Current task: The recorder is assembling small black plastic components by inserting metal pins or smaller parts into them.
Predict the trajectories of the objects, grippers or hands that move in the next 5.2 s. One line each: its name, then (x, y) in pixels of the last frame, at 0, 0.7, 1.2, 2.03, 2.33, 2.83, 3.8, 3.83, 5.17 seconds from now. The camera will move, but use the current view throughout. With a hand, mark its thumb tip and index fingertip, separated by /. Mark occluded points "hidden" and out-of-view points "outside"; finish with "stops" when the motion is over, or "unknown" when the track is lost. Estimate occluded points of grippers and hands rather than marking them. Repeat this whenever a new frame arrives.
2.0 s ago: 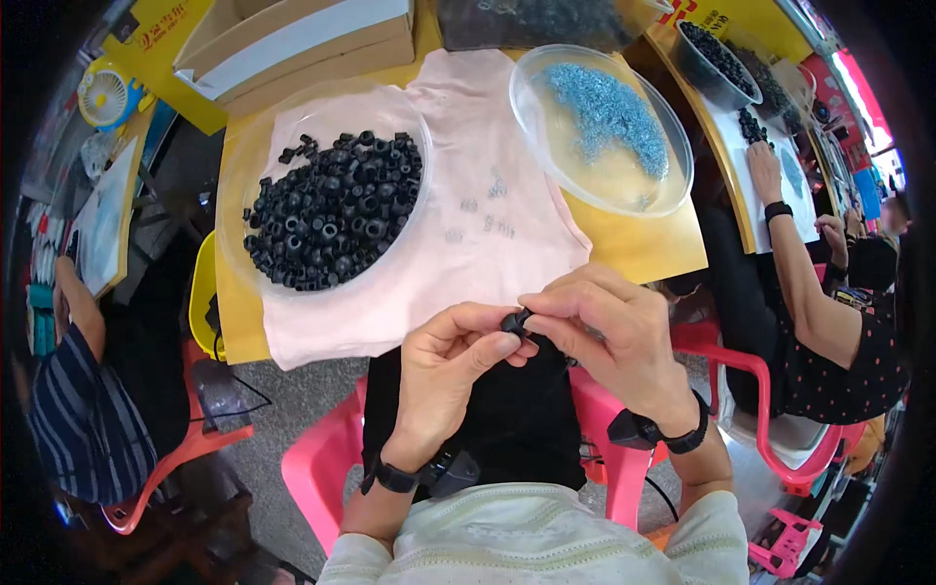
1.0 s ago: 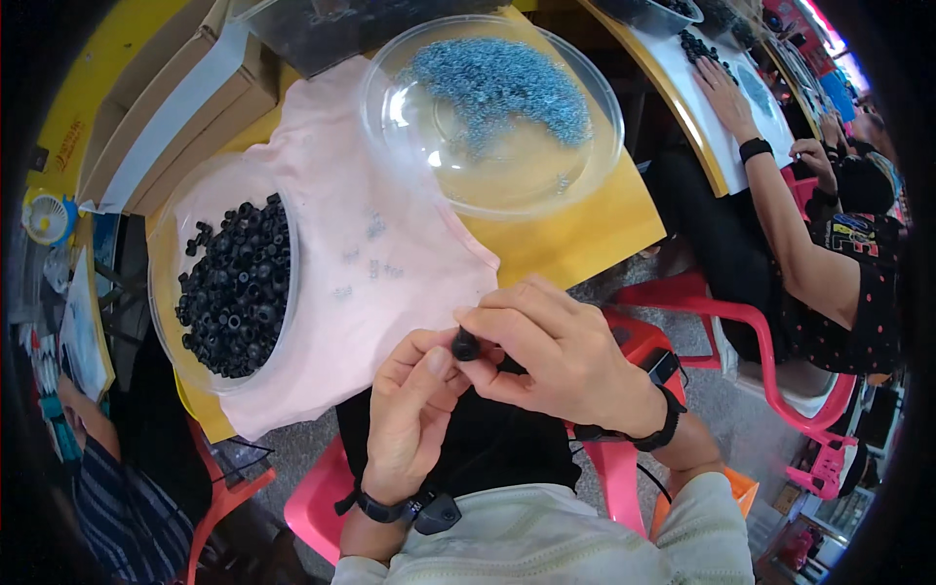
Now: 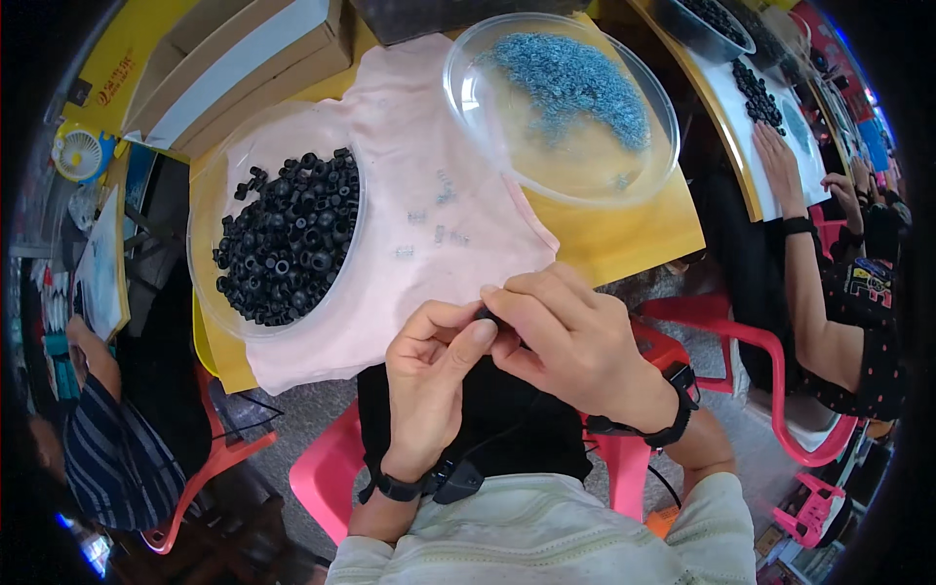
black plastic round housing: (486, 316) (452, 322) (451, 321) (468, 312) (474, 309) hidden hidden hidden hidden
left hand: (476, 327)/(481, 308) (440, 329)/(441, 310) (439, 332)/(443, 309) (457, 297)/(463, 278) (452, 311)/(484, 302) (470, 349)/(497, 352) (314, 262)/(307, 231) (317, 257)/(310, 228) (414, 374)/(419, 337)
right hand: (501, 337)/(497, 292) (467, 348)/(459, 305) (472, 324)/(458, 301) (474, 318)/(471, 256) (483, 322)/(484, 281) (486, 370)/(490, 344) outside outside (463, 347)/(441, 318)

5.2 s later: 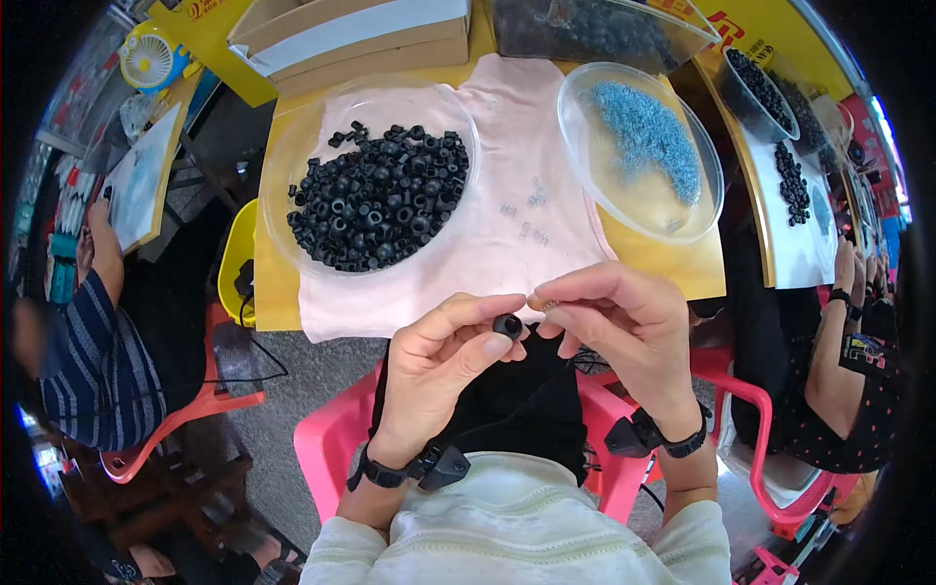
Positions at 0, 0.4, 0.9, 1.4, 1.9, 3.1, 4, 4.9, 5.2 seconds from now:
black plastic round housing: (507, 326) (515, 331) (487, 305) (439, 289) (456, 328) (532, 303) (577, 323) (570, 315) (571, 314)
small metal spring: (548, 306) (530, 328) (483, 306) (442, 288) (461, 328) (535, 297) hidden hidden hidden
small black plastic insert: hidden hidden hidden hidden hidden (560, 273) (594, 312) (574, 302) (576, 305)
left hand: (499, 335)/(505, 306) (508, 349)/(509, 312) (474, 313)/(486, 293) (421, 294)/(445, 282) (445, 344)/(458, 317) (523, 318)/(526, 288) (573, 335)/(575, 309) (548, 319)/(560, 306) (552, 316)/(563, 303)
right hand: (554, 316)/(541, 289) (538, 339)/(534, 312) (519, 329)/(497, 289) (410, 72)/(406, 73) (362, 122)/(369, 123) (581, 276)/(560, 245) (605, 319)/(596, 299) (578, 332)/(589, 292) (578, 329)/(591, 291)

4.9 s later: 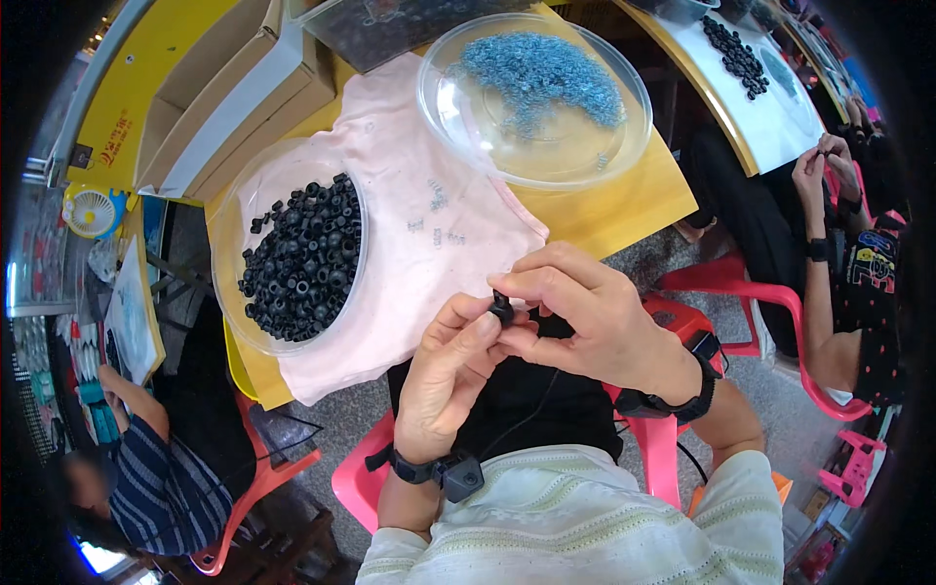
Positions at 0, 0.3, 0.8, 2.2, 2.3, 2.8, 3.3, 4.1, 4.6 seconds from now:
black plastic round housing: (500, 313) (503, 311) (492, 308) (490, 298) (493, 297) (483, 296) (477, 312) (473, 314) (484, 314)
small black plastic insert: (500, 298) (504, 299) (496, 294) (492, 287) (496, 286) hidden hidden (479, 303) (472, 296)
left hand: (481, 324)/(489, 305) (485, 319)/(494, 301) (478, 319)/(484, 300) (480, 304)/(488, 287) (483, 305)/(491, 286) (470, 299)/(479, 281) (471, 319)/(474, 302) (467, 323)/(467, 306) (469, 322)/(475, 313)
right hand: (516, 326)/(505, 286) (515, 323)/(507, 284) (515, 307)/(501, 281) (509, 313)/(497, 278) (512, 311)/(503, 280) (493, 311)/(491, 280) (496, 292)/(492, 297) (493, 322)/(486, 294) (498, 327)/(484, 296)

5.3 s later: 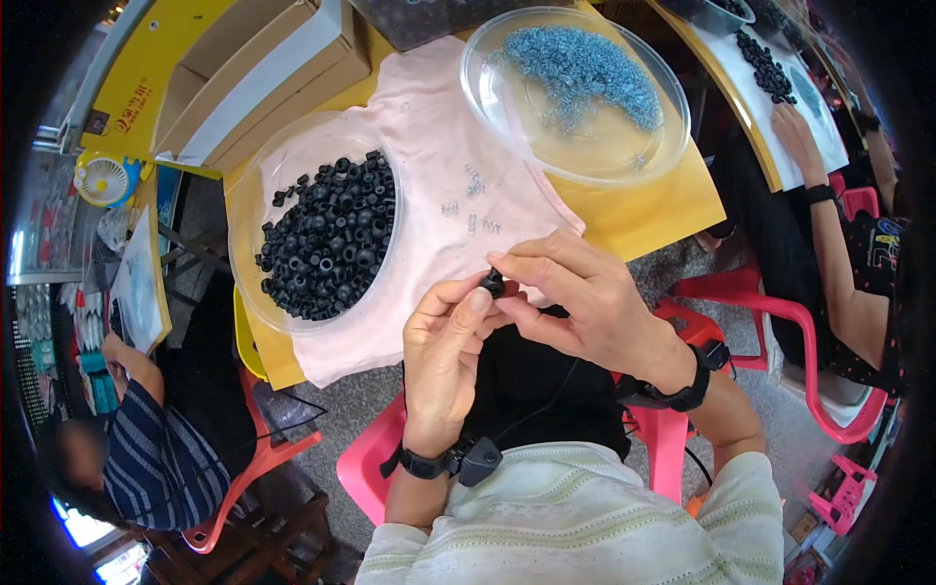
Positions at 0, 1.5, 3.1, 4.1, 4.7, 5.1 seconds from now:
black plastic round housing: hidden hidden hidden (485, 357) (470, 361) (407, 341)
small metal spring: hidden hidden hidden (503, 353) (444, 345) (408, 339)
left hand: (470, 295)/(481, 275) (497, 302)/(520, 301) (323, 301)/(303, 276) (484, 375)/(469, 336) (469, 371)/(464, 339) (402, 352)/(403, 324)
right hand: (510, 304)/(506, 266) (507, 329)/(520, 304) (503, 231)/(501, 214) (518, 354)/(504, 331) (492, 371)/(468, 348) (400, 282)/(373, 257)

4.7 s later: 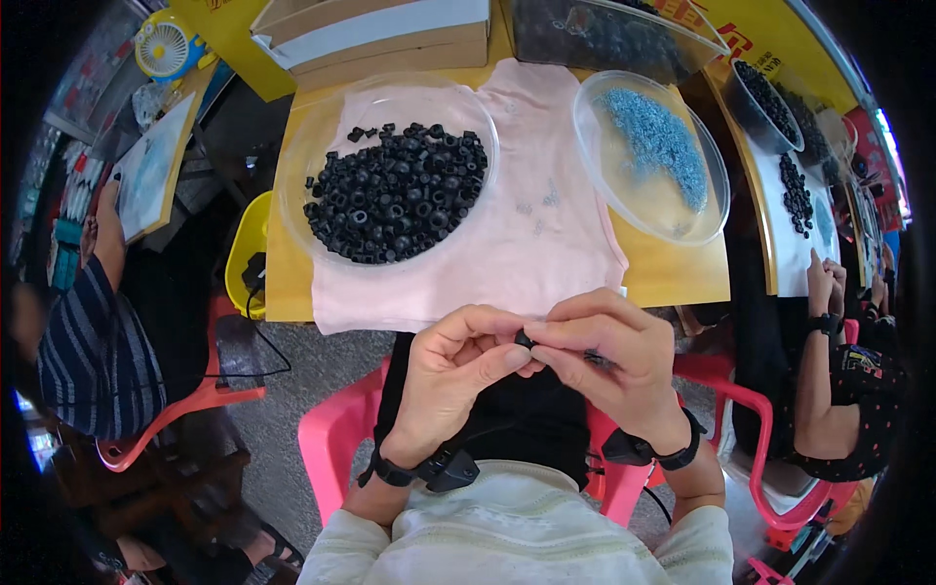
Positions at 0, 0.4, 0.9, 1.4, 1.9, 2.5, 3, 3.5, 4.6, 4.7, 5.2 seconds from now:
black plastic round housing: (524, 341) (464, 307) (485, 312) (476, 302) (499, 312) (523, 333) (536, 329) (558, 329) (558, 317) (563, 324) (549, 333)
small metal spring: (505, 319) (466, 305) (489, 311) (480, 299) (502, 308) hidden hidden hidden hidden hidden hidden
small black plastic insert: hidden hidden hidden (469, 146) (529, 279) (543, 326) (547, 323) (559, 317) (561, 306) hidden hidden
left hand: (515, 352)/(520, 321) (456, 316)/(464, 290) (477, 321)/(481, 300) (469, 308)/(473, 291) (484, 323)/(493, 295) (517, 348)/(515, 315) (518, 336)/(527, 317) (531, 327)/(548, 316) (542, 312)/(554, 305) (542, 309)/(551, 304) (530, 332)/(552, 325)
right hand: (541, 356)/(537, 325) (496, 246)/(484, 214) (484, 137)/(482, 135) (485, 155)/(476, 141) (547, 282)/(529, 263) (560, 335)/(551, 313) (560, 335)/(559, 310) (563, 345)/(572, 303) (565, 338)/(569, 293) (558, 338)/(568, 290) (547, 361)/(558, 322)

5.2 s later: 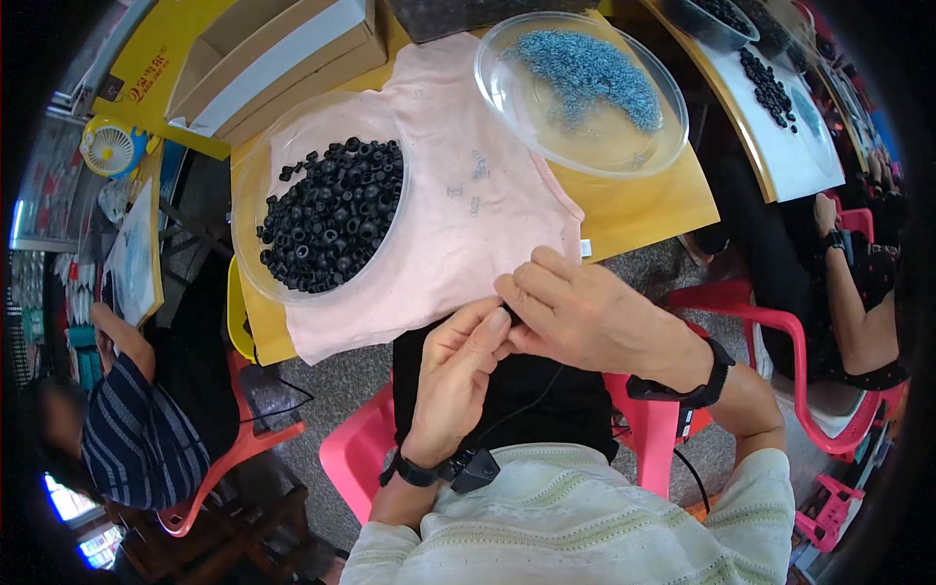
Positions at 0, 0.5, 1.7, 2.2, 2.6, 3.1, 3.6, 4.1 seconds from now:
black plastic round housing: (510, 313) (508, 340) (494, 267) hidden hidden hidden (442, 263) hidden
left hand: (488, 317)/(515, 303) (496, 340)/(521, 336) (495, 280)/(498, 255) (489, 276)/(485, 255) (488, 286)/(488, 264) (497, 292)/(495, 264) (416, 267)/(443, 262) (297, 267)/(298, 258)
right hand: (516, 342)/(514, 300) (513, 358)/(517, 330) (533, 239)/(530, 211) (459, 221)/(486, 239) (456, 229)/(489, 248) (466, 229)/(494, 244) (462, 272)/(453, 239) outside

